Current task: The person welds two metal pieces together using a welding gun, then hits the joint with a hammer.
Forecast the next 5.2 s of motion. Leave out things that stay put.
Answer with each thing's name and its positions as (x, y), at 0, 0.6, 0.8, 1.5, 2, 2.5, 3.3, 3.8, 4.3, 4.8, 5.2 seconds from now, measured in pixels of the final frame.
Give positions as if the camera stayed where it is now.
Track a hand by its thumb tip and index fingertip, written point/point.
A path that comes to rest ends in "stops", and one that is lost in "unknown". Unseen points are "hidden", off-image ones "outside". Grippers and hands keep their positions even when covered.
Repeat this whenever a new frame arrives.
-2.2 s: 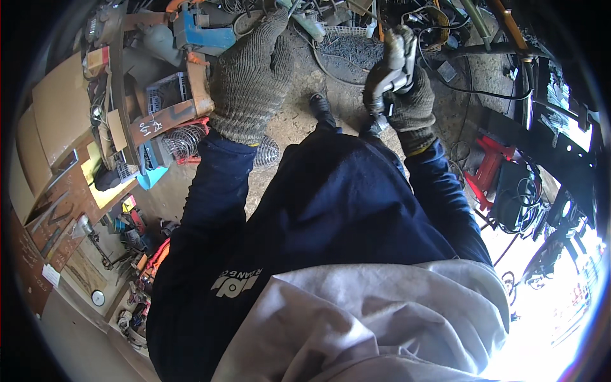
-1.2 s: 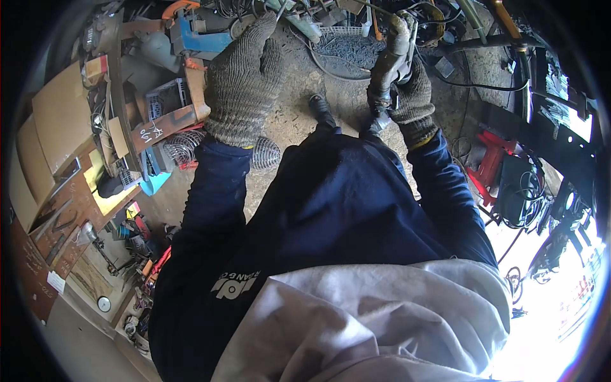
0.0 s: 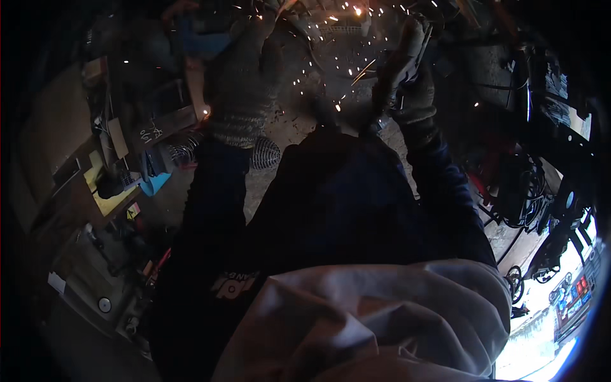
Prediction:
welding electrode holder: (404, 62) (392, 60) (390, 60) (395, 61) (388, 62) (387, 59) (389, 62) (385, 58) (385, 57) (393, 61) (386, 58)
left hand: (276, 42)/(274, 21) (282, 40)/(276, 16) (253, 52)/(257, 39) (277, 38)/(275, 16) (279, 41)/(276, 18) (240, 49)/(250, 48) (280, 40)/(282, 15) (280, 41)/(280, 19) (240, 45)/(244, 36) (267, 44)/(260, 23) (281, 41)/(279, 18)
right hand: (393, 73)/(397, 54) (376, 79)/(389, 58) (380, 76)/(386, 62) (392, 69)/(393, 53) (371, 79)/(386, 60) (383, 70)/(383, 60) (375, 77)/(389, 56) (371, 77)/(385, 56) (374, 73)/(381, 59) (412, 63)/(392, 53) (375, 74)/(383, 57)

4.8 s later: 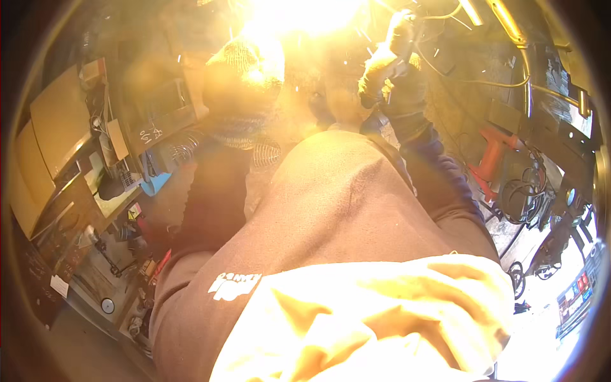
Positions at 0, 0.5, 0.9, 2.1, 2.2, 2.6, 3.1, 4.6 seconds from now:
welding electrode holder: (390, 57) (383, 55) (382, 54) (410, 61) (409, 62) (407, 63) (222, 73) outside
short thin metal rod: (279, 8) (280, 7) (283, 8) (285, 3) (284, 2) (261, 32) hidden outside
left hand: (261, 44)/(253, 23) (276, 41)/(272, 17) (277, 41)/(276, 16) (275, 39)/(273, 16) (276, 38)/(272, 15) (254, 70)/(252, 42) (284, 114)/(269, 91) (222, 0)/outside
right hand: (410, 59)/(390, 50) (373, 71)/(380, 54) (371, 73)/(380, 52) (388, 72)/(403, 54) (389, 75)/(404, 58) (386, 85)/(403, 58) (248, 125)/(247, 68) (361, 47)/(372, 27)

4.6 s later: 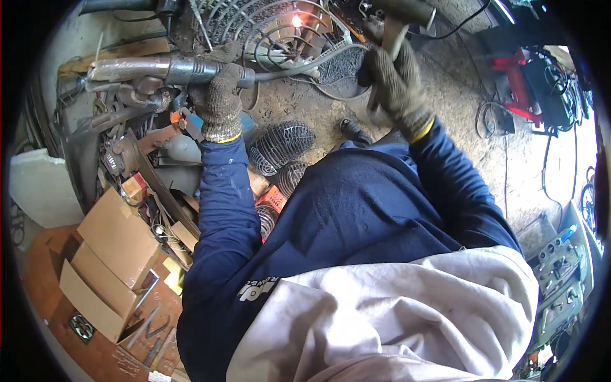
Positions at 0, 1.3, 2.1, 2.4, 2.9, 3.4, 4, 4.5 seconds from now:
welding electrode holder: (162, 72) (169, 78) (165, 78) (165, 79) (165, 80) (164, 81) (162, 86) (159, 89)
short thin metal rod: (200, 26) (192, 24) (190, 25) (189, 25) (189, 25) (188, 26) (183, 30) (180, 32)
metal hammer: (396, 29) (354, 57) (344, 54) (343, 55) (365, 46) (382, 37) (377, 33) (371, 33)
left hand: (233, 70)/(222, 56) (226, 67)/(219, 50) (224, 69)/(213, 51) (224, 69)/(214, 51) (227, 67)/(207, 52) (227, 68)/(215, 52) (226, 71)/(212, 57) (221, 73)/(210, 59)
right hand: (373, 51)/(367, 31) (342, 76)/(330, 71) (342, 75)/(334, 75) (336, 78)/(330, 78) (356, 65)/(346, 69) (376, 51)/(357, 55) (375, 52)/(358, 59) (367, 50)/(353, 58)

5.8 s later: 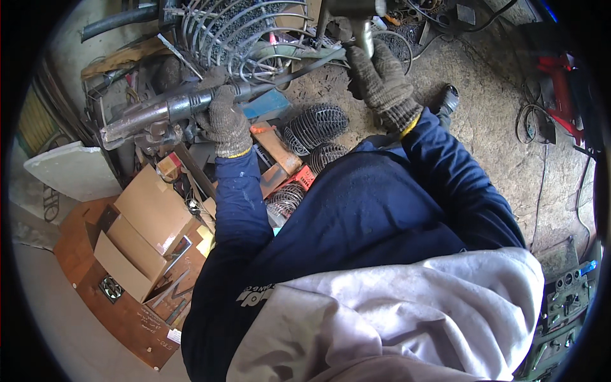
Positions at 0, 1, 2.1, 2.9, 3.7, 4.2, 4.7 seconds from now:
welding electrode holder: (172, 109) (193, 148) (298, 172) (321, 176) (355, 179) (376, 152) (411, 143)
short thin metal rod: (180, 57) (191, 93) (323, 135) (343, 158) (378, 164) hidden hidden
left hand: (222, 88)/(212, 75) (243, 116)/(232, 104) (361, 169)/(355, 157) (367, 191)/(363, 181) (399, 201)/(396, 194) (422, 181)/(409, 159) (437, 174)/(425, 149)
right hand: (350, 54)/(349, 48) outside (492, 129)/(496, 133) (484, 158)/(485, 158) (488, 146)/(489, 144) (404, 198)/(397, 157) (412, 176)/(408, 147)

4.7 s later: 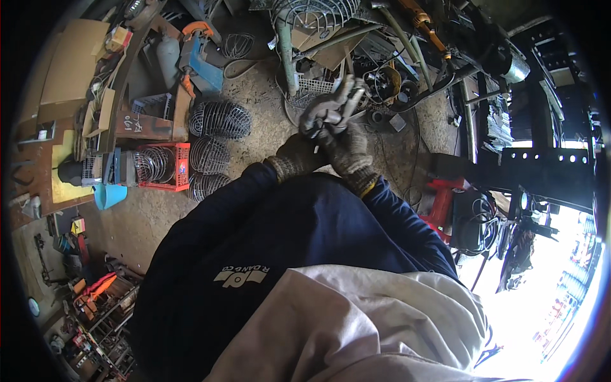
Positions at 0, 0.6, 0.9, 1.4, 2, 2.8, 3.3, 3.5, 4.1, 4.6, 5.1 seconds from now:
welding electrode holder: (334, 110) (389, 128) (384, 128) (369, 123) (379, 115) (374, 105) (370, 107) (370, 108) (360, 102) (352, 86) (346, 89)
short thin metal rod: hidden (278, 61) (287, 36) hidden hidden (290, 25) (292, 22) (302, 27) (302, 32) stops
left hand: (332, 152)/(329, 137) (265, 88)/(266, 67) (267, 49)/(270, 36) (285, 14)/(291, 7) (276, 3)/outside (276, 39)/(272, 30) (279, 38)/(277, 27) (289, 54)/(291, 32) (290, 58)/(295, 35) stops
right hand: (321, 131)/(327, 115) (373, 141)/(388, 133) (364, 139)/(379, 130) (349, 131)/(369, 125) (365, 125)/(378, 120) (361, 118)/(373, 111) (356, 121)/(369, 112) (355, 120)/(370, 110) (350, 115)/(356, 104) (334, 99)/(349, 84) (337, 97)/(341, 88)

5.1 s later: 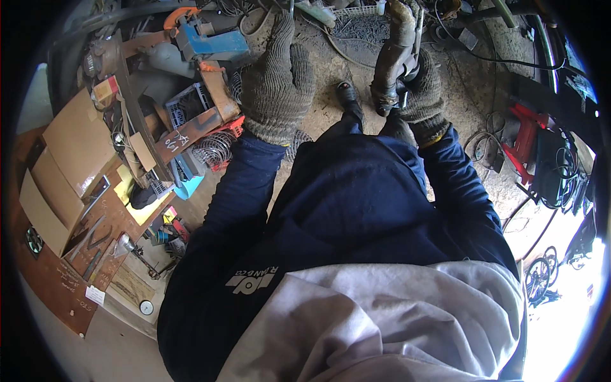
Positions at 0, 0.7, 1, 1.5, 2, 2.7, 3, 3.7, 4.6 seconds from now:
welding electrode holder: (399, 55) (395, 53) (393, 54) (404, 56) (393, 54) (389, 53) (400, 57) (389, 55) (442, 58)
short thin metal rod: (292, 7) (293, 7) (293, 7) (293, 7) (292, 6) hidden hidden (298, 6) outside
left hand: (300, 52)/(284, 20) (298, 58)/(283, 43) (302, 52)/(283, 34) (306, 46)/(291, 15) (303, 49)/(286, 20) (304, 52)/(287, 21) (302, 49)/(286, 21) (309, 50)/(291, 19) (302, 48)/(291, 14)
right hand: (390, 71)/(391, 53) (379, 75)/(387, 51) (377, 74)/(386, 49) (408, 57)/(392, 48) (379, 75)/(386, 51) (377, 68)/(379, 48) (403, 60)/(388, 44) (372, 78)/(384, 45) (425, 75)/(434, 55)

